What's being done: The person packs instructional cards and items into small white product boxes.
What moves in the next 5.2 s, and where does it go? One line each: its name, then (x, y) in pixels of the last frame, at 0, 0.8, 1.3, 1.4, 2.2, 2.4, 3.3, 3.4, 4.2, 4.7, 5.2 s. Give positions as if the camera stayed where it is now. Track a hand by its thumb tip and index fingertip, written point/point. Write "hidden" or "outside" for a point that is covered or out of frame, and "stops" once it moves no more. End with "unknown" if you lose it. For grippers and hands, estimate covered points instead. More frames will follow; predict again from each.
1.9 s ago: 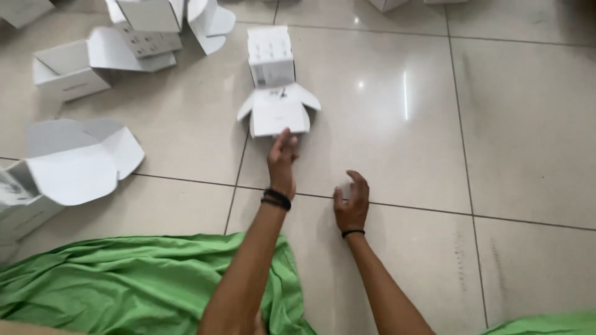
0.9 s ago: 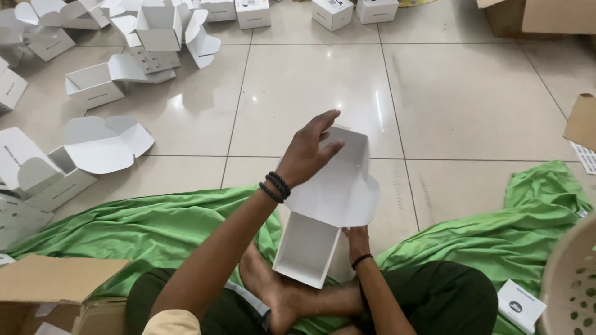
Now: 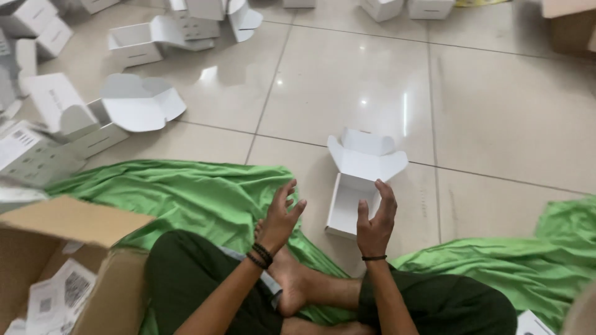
white instruction cards with QR device picture: hidden (65, 310) (56, 304) (18, 309) (44, 286) (39, 295) (54, 292) (57, 289) (66, 281) (67, 280) (70, 279)
left hand: (303, 201)/(293, 181) (97, 334)/(77, 329) (99, 309)/(92, 313) (83, 300)/(84, 294) outside/(116, 331) (84, 307)/(75, 316) (114, 333)/(78, 323) (139, 305)/(120, 292) outside/(83, 315) outside/(24, 329) outside
right hand: (361, 200)/(378, 184) (98, 303)/(89, 294) (95, 299)/(88, 276) (89, 287)/(87, 260) (108, 260)/(100, 241) (101, 263)/(98, 250) (95, 262)/(96, 257) (97, 259)/(97, 254) (96, 253)/(103, 242) (93, 254)/(102, 244) (90, 253)/(96, 243)

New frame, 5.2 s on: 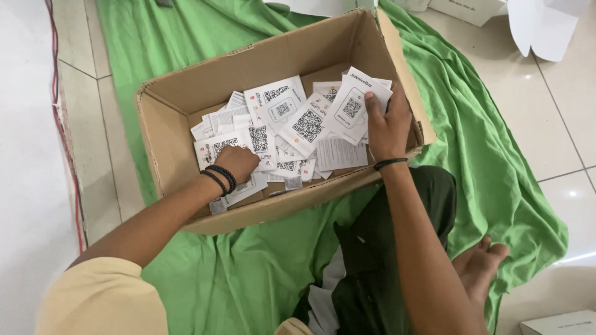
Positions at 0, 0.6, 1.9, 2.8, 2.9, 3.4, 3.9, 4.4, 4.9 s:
white product box with hinged lid: (561, 326) (561, 326) outside outside stops
white instruction cards with QR device picture: (355, 106) (468, 130) (557, 305) outside outside outside outside outside hidden
left hand: (245, 170)/(246, 167) (469, 131)/(442, 121) (594, 332)/outside outside outside outside outside outside outside
right hand: (369, 92)/(377, 87) (478, 139)/(483, 122) (566, 330)/outside outside outside outside outside outside outside

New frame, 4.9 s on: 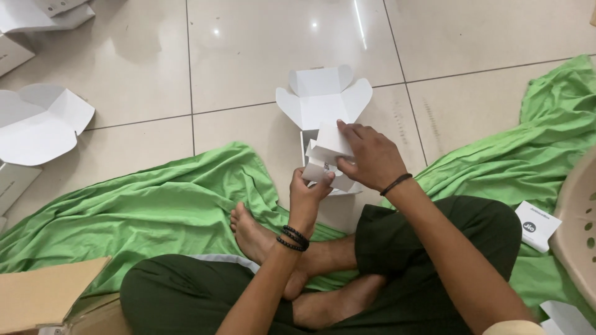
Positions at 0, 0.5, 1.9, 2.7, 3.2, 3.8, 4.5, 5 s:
white product box with hinged lid: (326, 140) (325, 151) (491, 249) stops
white slotted cardboard insert: (328, 154) (319, 168) (509, 264) stops
left hand: (327, 171)/(316, 169) (315, 186)/(292, 163) outside (566, 329)/(574, 311) (592, 331)/(595, 316) (570, 320)/(574, 308) (561, 317)/(559, 308) (571, 316)/(569, 310)
right hand: (340, 159)/(341, 121) (327, 156)/(330, 147) outside outside outside outside outside outside

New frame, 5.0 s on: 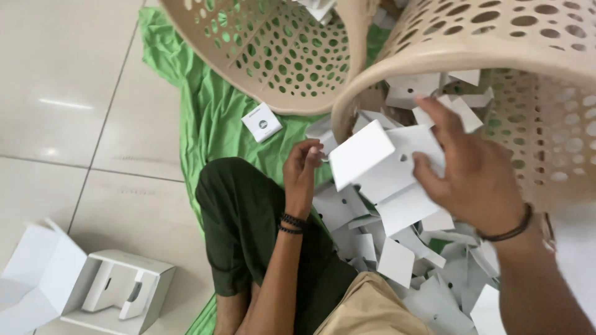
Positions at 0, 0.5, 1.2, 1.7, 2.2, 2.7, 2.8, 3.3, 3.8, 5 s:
white product box with hinged lid: (114, 290) (114, 290) (114, 290) (114, 290) (105, 290) (107, 287) (96, 293) (101, 306) (103, 310) (75, 303)
white cardboard insert with round hole: (391, 172) (106, 273) (89, 312) (90, 308) (86, 317) (90, 309) (87, 312) (83, 320) (89, 323) (61, 315)
left hand: (312, 149)/(314, 144) (64, 297)/(70, 264) (107, 333)/(64, 315) (111, 333)/(64, 311) outside/(73, 316) (139, 309)/(85, 298) (142, 301)/(89, 285) (134, 296)/(97, 289) (131, 309)/(93, 290) outside
right hand: (413, 153)/(419, 98) (133, 268)/(107, 281) (102, 272)/(88, 252) (130, 283)/(91, 267) (133, 299)/(73, 284) (138, 298)/(91, 276) (138, 305)/(75, 280) (148, 285)/(123, 258) (150, 287)/(131, 271) (5, 251)/(23, 258)

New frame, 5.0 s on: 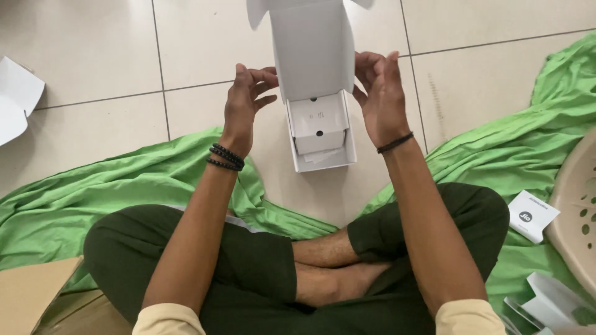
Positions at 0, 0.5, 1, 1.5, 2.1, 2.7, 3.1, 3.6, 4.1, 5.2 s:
white product box with hinged lid: (319, 121) (320, 127) (313, 131) (324, 116) (325, 116) (294, 96) hidden hidden hidden hidden
white product box with hinged lid: (17, 98) (17, 98) (17, 98) (17, 98) (17, 98) (17, 98) (17, 98) (17, 98) (21, 137) (324, 80)
white product box with printed lid: hidden hidden hidden hidden hidden hidden outside outside outside (122, 117)
left hand: (237, 66)/(272, 81) (269, 88)/(285, 98) (293, 120)/(280, 119) (294, 107)/(291, 106) (308, 122)/(301, 105) (282, 123)/(266, 97) (252, 108)/(238, 91) (101, 139)/(83, 128) (83, 126)/(61, 108) (304, 148)/(299, 106)
right hand: (391, 59)/(353, 61) (398, 94)/(358, 93) (343, 130)/(349, 120) (374, 116)/(363, 103) (352, 123)/(347, 114) (353, 154)/(362, 145) (276, 77)/(279, 68) (255, 135)/(260, 111) (248, 142)/(254, 117) (356, 128)/(359, 119)

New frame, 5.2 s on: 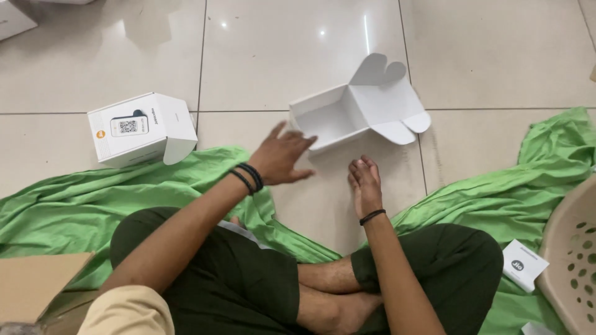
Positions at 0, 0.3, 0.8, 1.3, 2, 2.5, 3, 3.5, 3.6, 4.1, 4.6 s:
white product box with hinged lid: (340, 115) (340, 115) (359, 133) (333, 141) (336, 157) stops
left hand: (314, 173)/(314, 135) (321, 195)/(339, 164) (318, 200)/(340, 170) (323, 196)/(338, 175) (310, 195)/(316, 172) outside outside outside outside outside outside
right hand: (360, 163)/(363, 156) (384, 162)/(400, 160) (363, 170)/(373, 147) (367, 179)/(373, 151) (333, 193)/(338, 173) (64, 311)/(40, 301) outside outside/(5, 285) outside/(7, 307) (15, 318)/(27, 308) (10, 309)/(21, 304)

